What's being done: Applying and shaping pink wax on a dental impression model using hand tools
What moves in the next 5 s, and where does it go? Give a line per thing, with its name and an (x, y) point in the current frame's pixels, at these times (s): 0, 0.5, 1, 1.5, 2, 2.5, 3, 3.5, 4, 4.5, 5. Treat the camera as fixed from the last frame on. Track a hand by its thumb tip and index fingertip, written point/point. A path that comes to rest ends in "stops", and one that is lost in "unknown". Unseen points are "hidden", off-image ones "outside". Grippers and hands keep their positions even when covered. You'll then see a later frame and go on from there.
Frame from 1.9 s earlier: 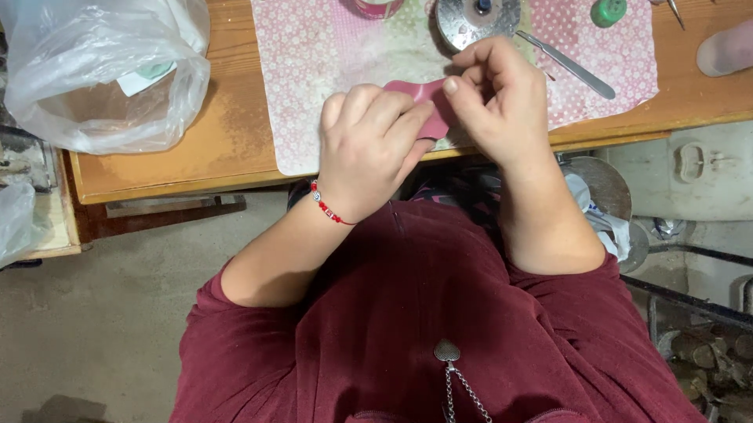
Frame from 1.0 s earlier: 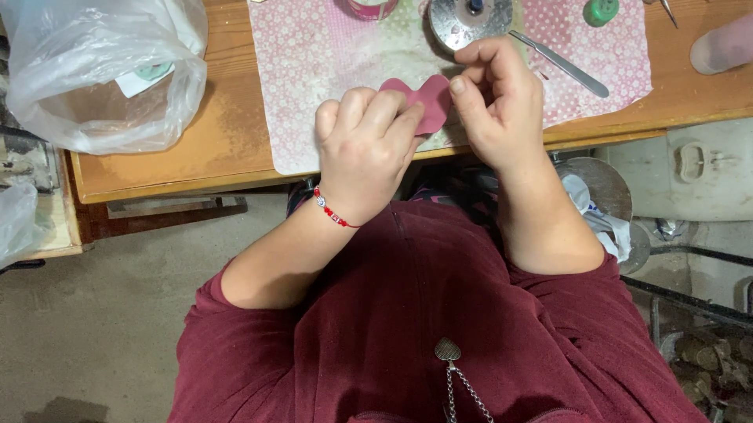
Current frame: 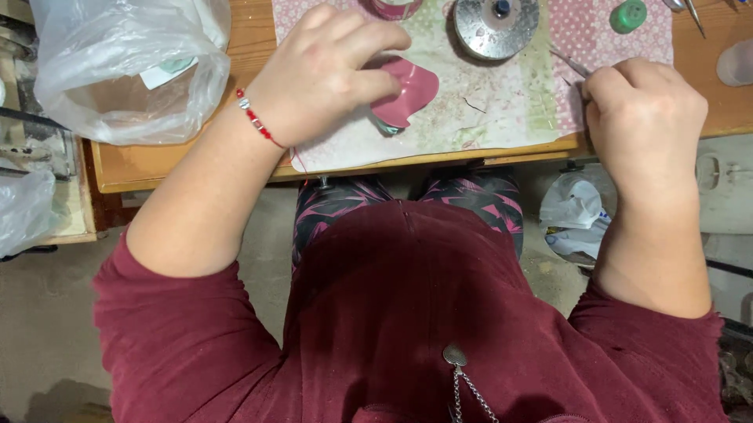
metal scalpel: (579, 68) (553, 116) (448, 143) (440, 137) (439, 136) (442, 140) (448, 150) (440, 141) (437, 139) (450, 150) (581, 90)
left hand: (403, 74)/(389, 76) (389, 90)/(387, 63) (386, 87)/(393, 53) (385, 86)/(394, 52) (391, 85)/(394, 53) (393, 84)/(393, 51) (387, 83)/(392, 50) (383, 83)/(390, 52) (383, 84)/(391, 51) (383, 84)/(390, 52) (382, 92)/(384, 51)
right hand: (609, 94)/(598, 92) (521, 118)/(551, 114) (435, 139)/(444, 140) (428, 138)/(436, 140) (428, 139)/(437, 141) (431, 140)/(440, 145) (437, 149)/(445, 156) (430, 143)/(439, 146) (427, 139)/(434, 141) (440, 152)/(449, 155) (567, 164)/(560, 91)

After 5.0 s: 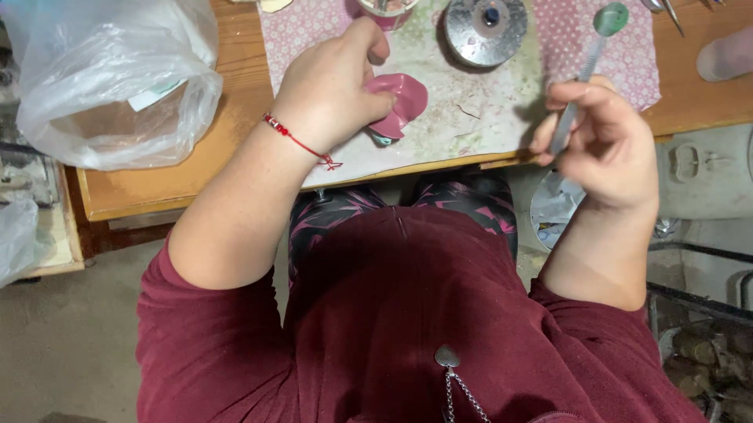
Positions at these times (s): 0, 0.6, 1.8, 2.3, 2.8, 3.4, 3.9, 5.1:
dental model with pink wax sheet: (395, 106) (419, 97) (412, 99) (414, 105) (425, 102) (467, 128) (454, 105) (422, 98)
left hand: (377, 102)/(376, 61) (402, 92)/(406, 29) (403, 96)/(410, 26) (403, 102)/(415, 37) (419, 98)/(422, 33) (470, 110)/(455, 116) (451, 87)/(444, 82) (414, 90)/(419, 26)
right hand: (565, 165)/(554, 95) (445, 120)/(474, 112) (417, 88)/(434, 65) (417, 94)/(432, 71) (429, 84)/(438, 62) (467, 91)/(469, 55) (452, 132)/(466, 99) (435, 110)/(432, 97)

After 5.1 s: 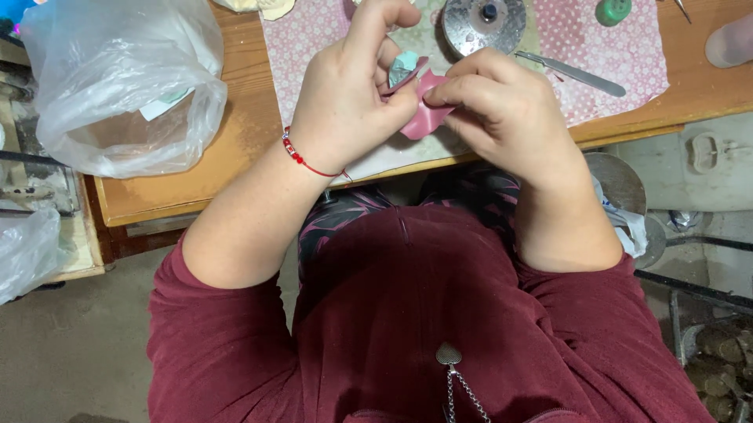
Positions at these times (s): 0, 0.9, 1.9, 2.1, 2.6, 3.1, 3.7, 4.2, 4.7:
dental model with pink wax sheet: (420, 96) (451, 39) (439, 28) (439, 29) (436, 28) (438, 40) (461, 46) (459, 53) (470, 55)
plastic alcohol torch bottle: (731, 42) outside (474, 102) (500, 80) (475, 107) (696, 44) (741, 38) stops
left hand: (412, 89)/(414, 26) (419, 36)/outside (409, 26)/(385, 5) (414, 23)/(388, 4) (413, 18)/(374, 23) (410, 38)/outside (429, 51)/outside (447, 59)/outside (463, 53)/outside
right hand: (434, 107)/(430, 95) (718, 29)/outside (440, 124)/(485, 76) (463, 100)/(511, 66) (451, 121)/(486, 91) (630, 62)/(702, 31) (724, 59)/outside (481, 29)/(495, 18) (488, 34)/(507, 6)

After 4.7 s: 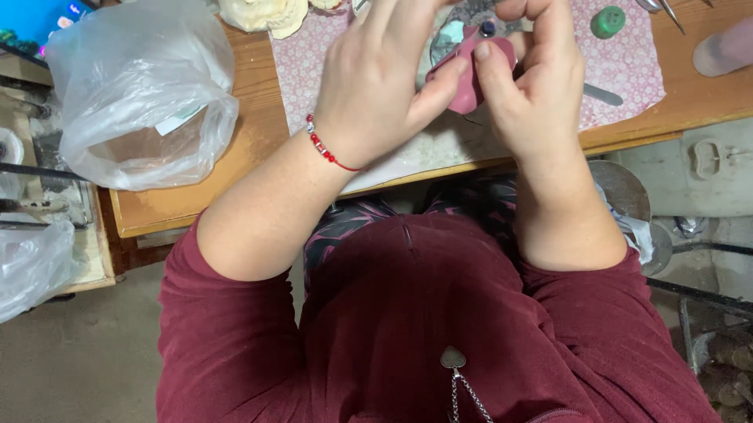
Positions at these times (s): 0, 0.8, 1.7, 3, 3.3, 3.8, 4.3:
dental model with pink wax sheet: (471, 66) (473, 84) (456, 91) (491, 89) (491, 84) (479, 86) (457, 91)
left hand: (465, 64)/(452, 3) (476, 113)/(478, 87) (479, 117)/(447, 97) (502, 77)/(503, 75) (498, 78)/(471, 84) (501, 92)/(456, 85) (478, 116)/(441, 88)
right hand: (487, 46)/(505, 19) (467, 144)/(484, 78) (472, 106)/(479, 75) (498, 92)/(508, 74) (506, 79)/(505, 66) (495, 81)/(489, 57) (477, 110)/(480, 75)

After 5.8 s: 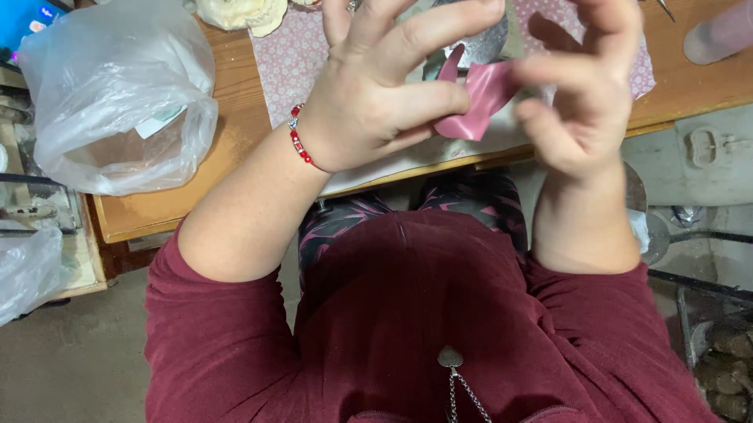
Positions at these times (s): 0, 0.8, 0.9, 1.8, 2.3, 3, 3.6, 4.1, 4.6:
dental model with pink wax sheet: (474, 96) (481, 108) (474, 102) (451, 96) (458, 78) (430, 108) (405, 55) (394, 42) (395, 44)
plastic alcohol torch bottle: (720, 35) (720, 35) (720, 35) (720, 35) (720, 35) (720, 35) (678, 54) (431, 131) (431, 122)
left hand: (480, 123)/(461, 108) (488, 91)/(462, 106) (487, 96)/(459, 101) (474, 132)/(438, 89) (425, 113)/outside (439, 89)/(449, 28) (405, 34)/outside (391, 12)/(386, 8) (392, 11)/(385, 10)
right hand: (522, 108)/(518, 64) (499, 113)/(505, 86) (492, 108)/(492, 79) (457, 114)/(479, 62) (460, 92)/(477, 77) (514, 105)/(548, 87) (630, 67)/(709, 43) (414, 161)/(447, 100) (416, 150)/(444, 97)

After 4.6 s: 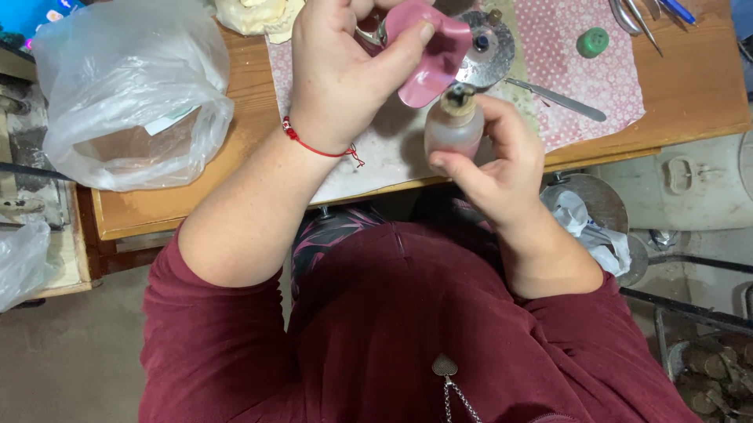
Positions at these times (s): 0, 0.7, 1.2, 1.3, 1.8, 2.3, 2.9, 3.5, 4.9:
dental model with pink wax sheet: (426, 51) (426, 48) (432, 61) (435, 67) (449, 81) (449, 129) (463, 121) (468, 108) (475, 108)
plastic alcohol torch bottle: (454, 127) (456, 138) (512, 112) (571, 91) (707, 64) (723, 57) stops
left hand: (426, 20)/(420, 18) (426, 17)/(410, 6) (431, 32)/(413, 12) (433, 40)/(401, 16) (445, 62)/(426, 24) (462, 113)/(477, 24) (468, 160)/(455, 107) (466, 130)/(458, 96) (457, 146)/(462, 107)
right hand: (432, 155)/(462, 105) (436, 158)/(464, 116) (490, 128)/(522, 90) (544, 111)/(587, 68) (711, 59)/(743, 45) (463, 136)/(469, 124) (452, 142)/(474, 120) (456, 135)/(482, 86) (471, 147)/(492, 91)

